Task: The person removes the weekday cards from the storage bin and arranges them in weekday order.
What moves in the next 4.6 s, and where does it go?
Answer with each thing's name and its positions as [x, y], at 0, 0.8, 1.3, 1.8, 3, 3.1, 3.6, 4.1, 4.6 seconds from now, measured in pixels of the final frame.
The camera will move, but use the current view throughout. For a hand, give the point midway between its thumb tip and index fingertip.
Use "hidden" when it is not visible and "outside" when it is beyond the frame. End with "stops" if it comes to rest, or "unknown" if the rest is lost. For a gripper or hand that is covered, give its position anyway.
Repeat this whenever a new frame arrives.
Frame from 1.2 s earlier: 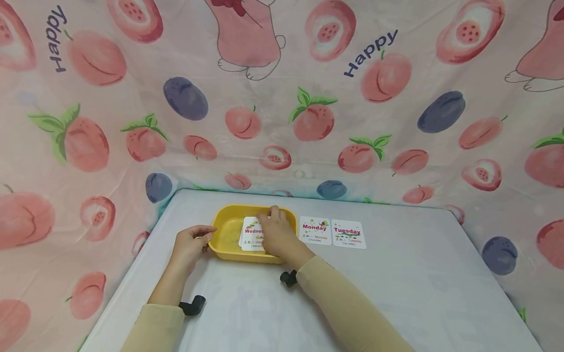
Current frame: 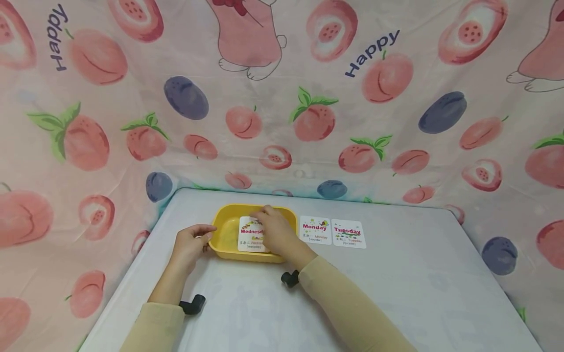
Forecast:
Wednesday card: [256, 234] [256, 231] [262, 227] [268, 221] [301, 215] [304, 215] [320, 219] [338, 224] [356, 228]
right hand: [259, 224] [260, 223] [266, 218] [274, 212] [308, 206] [312, 206] [328, 210] [347, 214] [365, 219]

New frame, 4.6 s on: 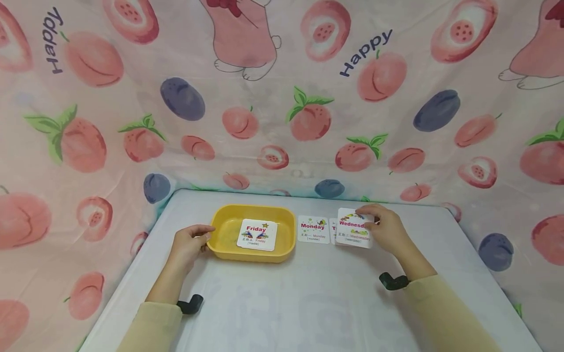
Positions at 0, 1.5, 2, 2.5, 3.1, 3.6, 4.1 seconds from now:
Wednesday card: [353, 227] [383, 236] [380, 235] stops
right hand: [362, 217] [388, 225] [386, 226] stops

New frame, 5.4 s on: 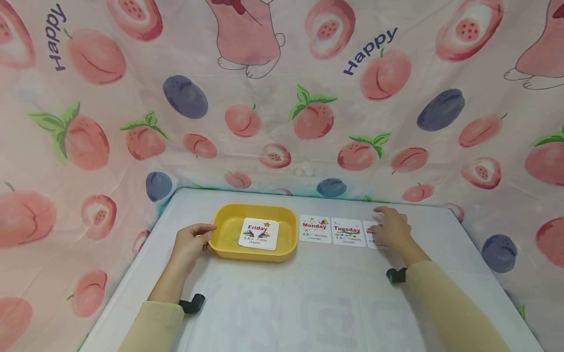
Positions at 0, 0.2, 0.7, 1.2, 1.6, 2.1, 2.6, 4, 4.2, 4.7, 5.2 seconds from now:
right hand: [374, 218] [368, 217] [355, 218] [339, 221] [327, 224] [314, 222] [302, 218] [266, 222] [261, 224] [256, 225] [256, 226]

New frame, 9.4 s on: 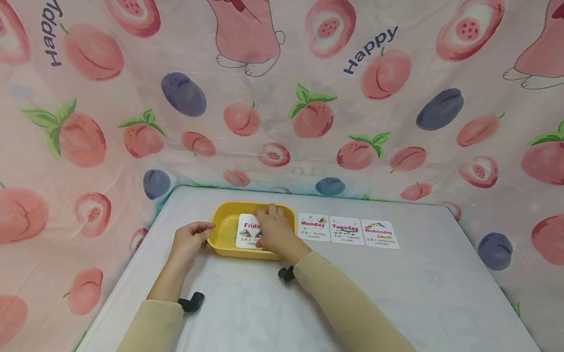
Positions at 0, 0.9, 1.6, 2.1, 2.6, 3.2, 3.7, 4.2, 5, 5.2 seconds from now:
Friday card: [255, 231] [255, 230] [255, 229] [254, 229] [255, 224] [266, 221] [286, 225] [310, 232] [338, 251] [342, 255]
right hand: [256, 228] [260, 221] [260, 219] [259, 220] [260, 215] [271, 212] [292, 215] [316, 223] [345, 242] [348, 244]

